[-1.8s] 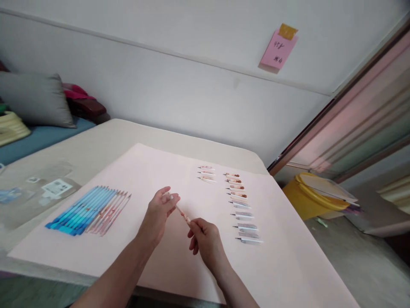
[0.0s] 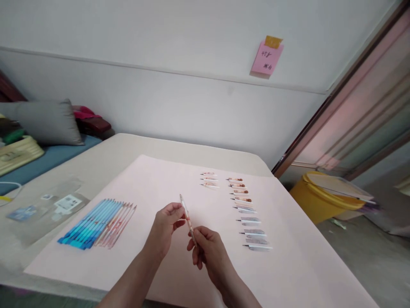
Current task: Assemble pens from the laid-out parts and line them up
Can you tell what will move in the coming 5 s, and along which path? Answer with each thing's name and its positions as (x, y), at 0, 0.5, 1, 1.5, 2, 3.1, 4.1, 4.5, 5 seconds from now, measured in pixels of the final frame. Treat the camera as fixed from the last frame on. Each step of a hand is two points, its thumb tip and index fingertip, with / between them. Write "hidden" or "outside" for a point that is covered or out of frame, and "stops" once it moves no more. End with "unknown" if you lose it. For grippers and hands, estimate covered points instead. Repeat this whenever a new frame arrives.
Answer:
pink patterned pen barrel: (191, 229) (190, 229) (187, 231) hidden hidden (123, 234) stops
pen refill with white tip section: (184, 207) (184, 207) (183, 208) (138, 209) (137, 210) (133, 217) stops
left hand: (183, 208)/(185, 210) (186, 211)/(186, 214) (185, 211)/(185, 215) (140, 211)/(139, 215) (137, 212)/(133, 217) (186, 240)/(189, 224) stops
right hand: (194, 228)/(190, 236) (192, 230)/(190, 238) (195, 224)/(190, 235) (195, 228)/(193, 235) (199, 228)/(197, 233) (193, 245)/(192, 228) stops

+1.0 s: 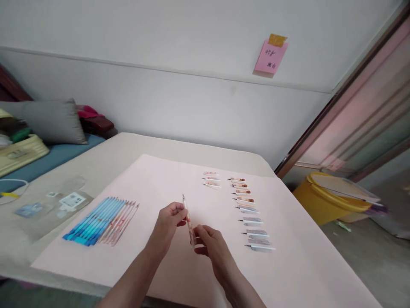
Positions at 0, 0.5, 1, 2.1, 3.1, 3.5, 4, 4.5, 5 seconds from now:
pink patterned pen barrel: (190, 230) hidden hidden (127, 231) stops
pen refill with white tip section: (186, 207) (141, 207) (141, 208) (136, 214) stops
left hand: (188, 209)/(188, 213) (144, 209)/(142, 212) (141, 210)/(137, 214) (189, 238)/(192, 223) (189, 238)/(192, 224) (189, 238)/(192, 224) (190, 238)/(191, 224) (190, 238)/(191, 224) (193, 236)/(191, 219)
right hand: (198, 223)/(193, 233) (198, 227)/(196, 234) (202, 226)/(200, 232) (196, 243)/(195, 226) stops

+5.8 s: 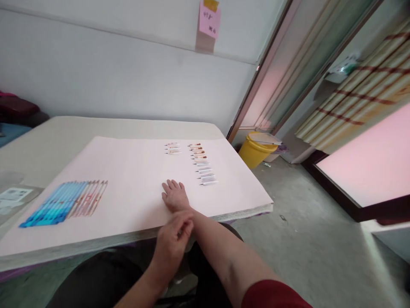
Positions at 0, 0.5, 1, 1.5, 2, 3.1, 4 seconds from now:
left hand: (189, 223)/(193, 214) (207, 244)/(210, 239) (207, 241)/(206, 243) (183, 234)/(187, 235) (182, 238)/(179, 236) (156, 195)/(153, 185) (155, 195)/(152, 186)

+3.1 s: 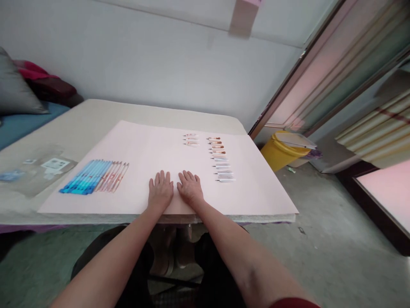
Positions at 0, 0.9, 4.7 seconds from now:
right hand: (179, 183)/(179, 173) (179, 182)/(179, 173) (177, 186)/(170, 178)

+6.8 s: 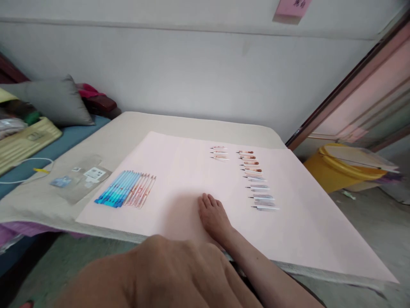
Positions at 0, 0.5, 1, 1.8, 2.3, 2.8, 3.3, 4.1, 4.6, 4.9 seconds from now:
pink patterned pen barrel: (221, 157) (221, 157) (221, 157) (221, 157) (218, 158) (217, 159) (218, 188) stops
thin white pen refill: (219, 159) (219, 159) (219, 159) (219, 159) (216, 159) (215, 160) (216, 189) (219, 189) (224, 190) (224, 190)
right hand: (205, 209)/(199, 198) (206, 210)/(200, 197) (203, 210)/(199, 197) (222, 165)/(224, 158) (222, 161)/(222, 157) (219, 161)/(217, 159) (222, 192)/(218, 187) (228, 196)/(226, 194) (221, 200)/(221, 197) (216, 202)/(217, 202)

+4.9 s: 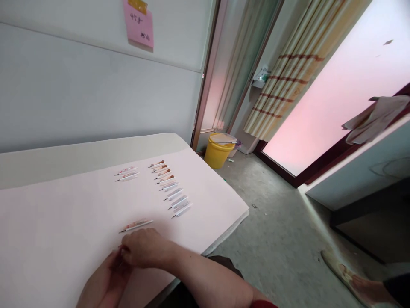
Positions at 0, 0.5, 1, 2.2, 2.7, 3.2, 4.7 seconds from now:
pink patterned pen barrel: (135, 224) (135, 224) (135, 224) (135, 224) (135, 224) (135, 224) (118, 239)
thin white pen refill: (136, 227) (138, 227) (136, 226) (108, 245) (110, 245) (111, 247) (95, 245)
white pen tip section: (122, 248) (116, 253) (92, 251) (79, 249) (94, 246) (96, 248) (70, 252)
left hand: (124, 249)/(124, 241) (113, 249)/(113, 246) (92, 247)/(88, 247) (83, 244)/(81, 244) (101, 241)/(101, 240) (103, 244)/(101, 244) (77, 245)/(78, 246)
right hand: (124, 254)/(128, 250) (154, 223)/(149, 225) (149, 226)/(146, 227) (129, 241)/(125, 247) (123, 244)/(124, 250) (119, 251)/(123, 252) (126, 241)/(121, 241)

